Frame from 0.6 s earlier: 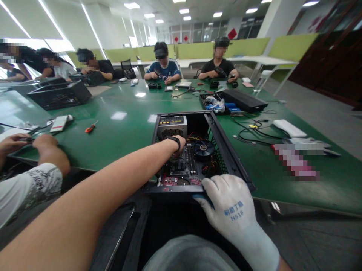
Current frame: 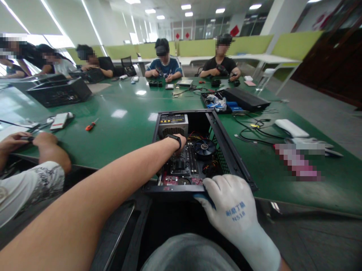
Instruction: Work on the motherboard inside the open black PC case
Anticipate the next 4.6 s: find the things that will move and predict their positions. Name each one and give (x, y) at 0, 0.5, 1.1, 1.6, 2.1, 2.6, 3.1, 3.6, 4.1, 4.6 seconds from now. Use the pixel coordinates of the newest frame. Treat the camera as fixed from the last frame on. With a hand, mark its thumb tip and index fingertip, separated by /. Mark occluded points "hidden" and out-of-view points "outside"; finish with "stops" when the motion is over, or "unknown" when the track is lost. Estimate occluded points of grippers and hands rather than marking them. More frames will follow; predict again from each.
open black PC case: (194, 155) (194, 155) (191, 146) (185, 115) (186, 130) (192, 155) stops
left hand: (176, 158)/(180, 148) (176, 159)/(180, 148) (184, 137)/(180, 131) (174, 115)/(170, 112) (179, 126)/(175, 122) (176, 158)/(179, 150) (175, 159)/(179, 150) (174, 158)/(178, 148) stops
right hand: (201, 194)/(206, 186) (202, 195)/(206, 187) (194, 168)/(203, 163) (185, 120)/(191, 114) (189, 144)/(195, 138) (200, 192)/(204, 184) stops

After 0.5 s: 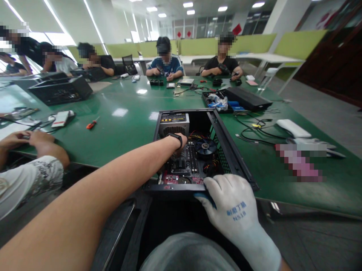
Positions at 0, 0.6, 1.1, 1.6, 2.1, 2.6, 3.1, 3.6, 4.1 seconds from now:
open black PC case: (195, 154) (192, 145) (186, 114) (187, 129) (193, 154) stops
left hand: (177, 158)/(180, 147) (185, 136)/(180, 130) (175, 113)/(171, 111) (180, 124)/(176, 120) (177, 156)/(179, 149) (175, 158)/(179, 149) (175, 157)/(179, 147) stops
right hand: (202, 193)/(207, 186) (194, 167)/(203, 162) (186, 119)/(192, 113) (190, 143)/(196, 137) (200, 191)/(204, 183) stops

